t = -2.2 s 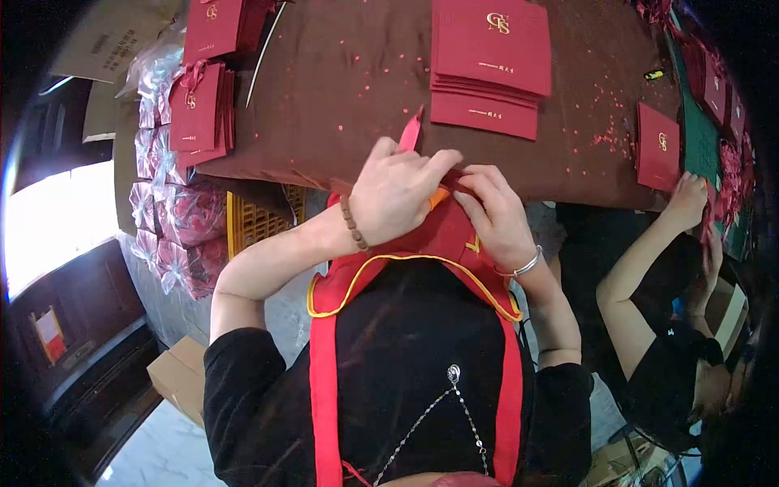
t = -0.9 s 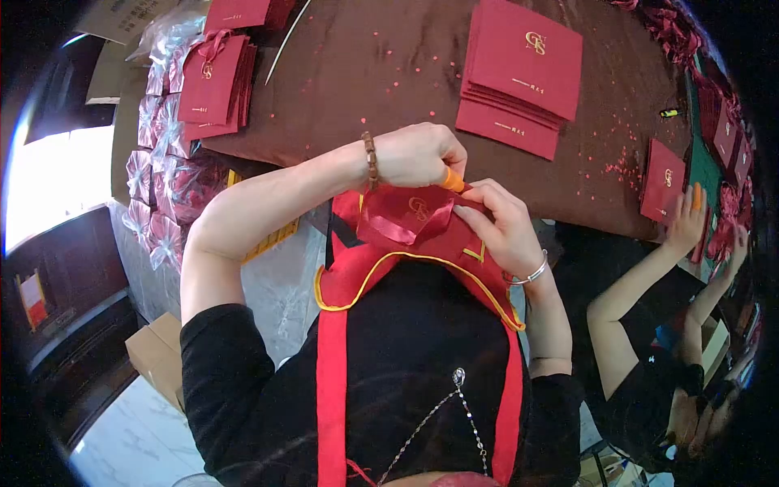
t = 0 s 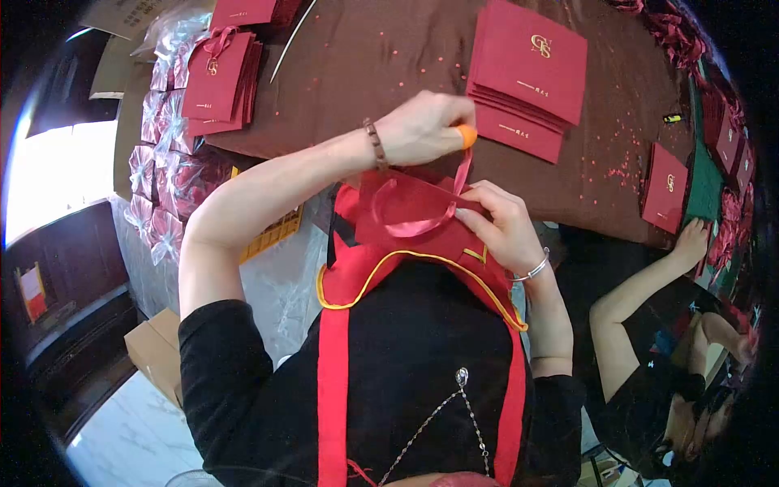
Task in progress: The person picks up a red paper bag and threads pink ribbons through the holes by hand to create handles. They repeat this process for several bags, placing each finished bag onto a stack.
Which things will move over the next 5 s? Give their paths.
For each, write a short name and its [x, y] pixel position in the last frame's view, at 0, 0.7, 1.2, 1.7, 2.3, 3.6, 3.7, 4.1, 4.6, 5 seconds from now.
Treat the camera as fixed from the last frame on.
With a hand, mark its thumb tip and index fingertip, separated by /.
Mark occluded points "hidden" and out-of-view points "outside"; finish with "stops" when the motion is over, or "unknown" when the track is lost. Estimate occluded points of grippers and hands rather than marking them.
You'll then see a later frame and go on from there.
red paper bag with gold logo: [411, 209] [407, 190] [433, 178] [429, 184] [429, 177] [433, 186] [432, 188] [430, 191] [423, 182] [427, 184]
pink satin ribbon: [414, 228] [469, 119] [422, 102] [413, 127] [414, 126] [409, 132] [411, 132] [416, 133] [449, 106] [446, 107]
pink satin ribbon: hidden hidden hidden hidden outside [303, 19] [350, 38] [380, 71] [375, 53] [340, 107]
left hand: [472, 127]/[462, 130] [447, 150]/[466, 140] [416, 128]/[392, 77] [407, 25]/[416, 10] [399, 4]/[397, 1] [243, 84]/[252, 77] [325, 102]/[324, 95] [398, 156]/[406, 144] [416, 149]/[417, 126] [328, 126]/[337, 93]
right hand: [458, 215]/[462, 202] [477, 189]/[485, 172] [500, 183]/[500, 178] [447, 167]/[452, 143] [442, 159]/[448, 136] [446, 150]/[443, 144] [447, 148]/[444, 143] [448, 150]/[445, 144] [432, 144]/[433, 146] [447, 138]/[447, 143]

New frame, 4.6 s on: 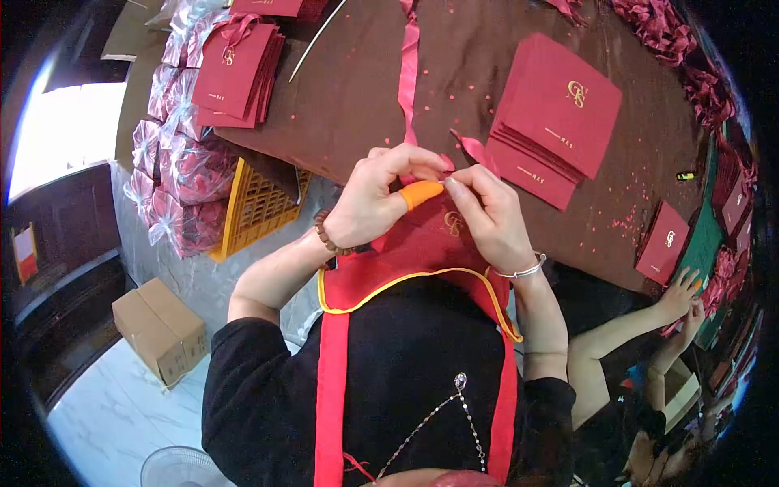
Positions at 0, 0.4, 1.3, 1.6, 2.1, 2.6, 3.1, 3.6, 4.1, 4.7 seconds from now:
red paper bag with gold logo: [436, 224] [438, 222] [433, 220] [434, 226] [441, 232] [442, 238] [444, 244] [442, 242] [425, 241] [420, 240]
pink satin ribbon: [475, 151] [470, 147] [431, 160] [428, 165] [432, 169] [434, 171] [436, 169] [445, 176] [495, 175] [493, 180]
pink satin ribbon: [408, 79] [362, 129] [334, 102] [341, 103] [349, 110] [353, 116] [359, 123] [362, 118] [367, 106] [386, 207]
left hand: [434, 189]/[439, 166] [346, 145]/[361, 113] [406, 180]/[410, 172] [410, 198]/[419, 187] [430, 205]/[437, 192] [430, 211]/[435, 202] [436, 219]/[436, 211] [432, 206]/[439, 201] [427, 197]/[427, 194] [454, 180]/[446, 175]
right hand: [451, 188]/[451, 187] [466, 181]/[464, 183] [471, 182]/[467, 169] [463, 194]/[460, 181] [460, 192]/[456, 188] [461, 206]/[453, 193] [458, 210]/[453, 194] [457, 213]/[453, 195] [450, 224]/[453, 211] [442, 232]/[444, 221]

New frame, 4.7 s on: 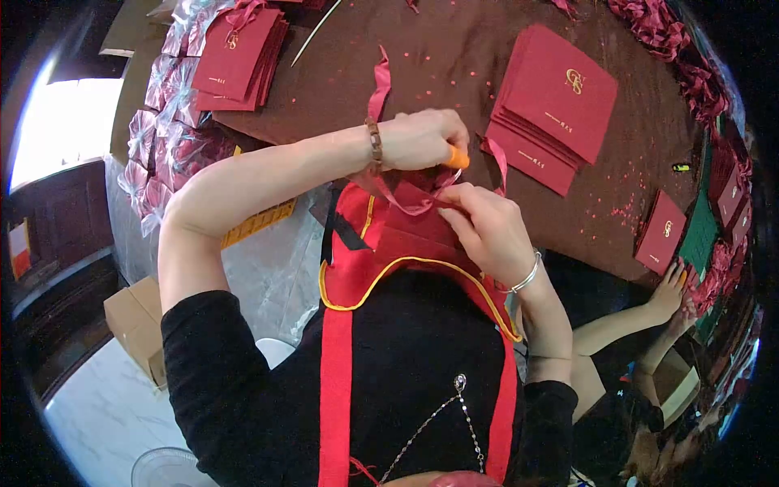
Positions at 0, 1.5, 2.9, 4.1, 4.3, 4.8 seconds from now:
red paper bag with gold logo: [424, 219] [441, 215] [454, 228] [474, 239] [478, 240] [467, 239]
pink satin ribbon: [497, 158] [433, 154] [519, 182] [441, 155] stops
pink satin ribbon: [387, 189] [386, 159] [422, 232] [469, 153] stops
left hand: [457, 161]/[448, 157] [324, 132]/[354, 142] [468, 184]/[474, 177] [471, 219]/[474, 211] [473, 225]/[476, 221] [470, 232]/[474, 223]
right hand: [446, 210]/[448, 199] [466, 209]/[484, 189] [491, 232]/[496, 214] [493, 227]/[493, 216] [495, 228]/[499, 216] [492, 234]/[498, 223]

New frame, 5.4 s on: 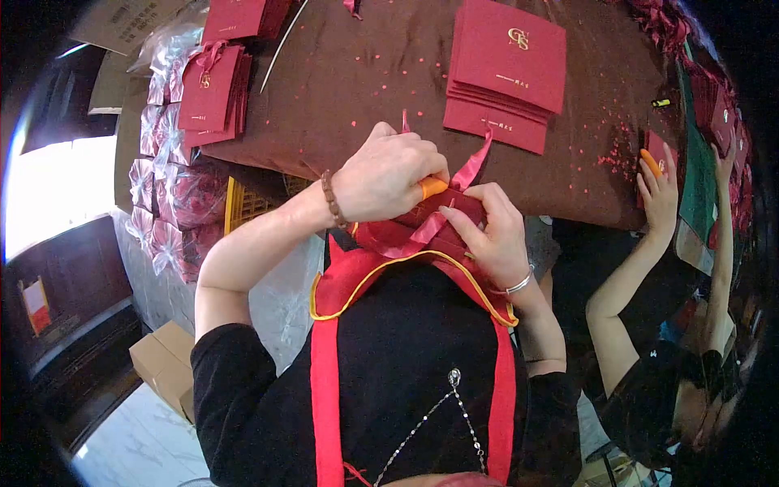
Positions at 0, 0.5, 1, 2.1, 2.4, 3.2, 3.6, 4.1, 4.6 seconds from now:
red paper bag with gold logo: [420, 219] [408, 215] [407, 211] [401, 208] [406, 201] [226, 165] [194, 104] [195, 77] [195, 77]
pink satin ribbon: [472, 164] [466, 165] [470, 167] [457, 162] [468, 156] [269, 93] [216, 50] [199, 48] [199, 48]
pink satin ribbon: [420, 235] [416, 233] [416, 227] [435, 135] [415, 176] [201, 86] [197, 40] [211, 13] [211, 13]
pink satin ribbon: [352, 7] [352, 7] [352, 7] [352, 7] [352, 7] [352, 7] [352, 7] [352, 7] [327, 2]
left hand: [433, 186]/[434, 183] [433, 183]/[433, 182] [438, 186]/[434, 186] [425, 72]/[424, 81] [366, 63]/[383, 57] [208, 171]/[206, 128] [235, 63]/[213, 54] [253, 34]/[259, 13] [335, 64]/[332, 56]
right hand: [445, 215]/[464, 196] [442, 213]/[455, 198] [439, 204]/[452, 196] [444, 215]/[445, 193] [450, 208]/[468, 170] [396, 185]/[402, 135] [418, 177]/[412, 159] [510, 100]/[507, 83] [536, 75]/[536, 62]

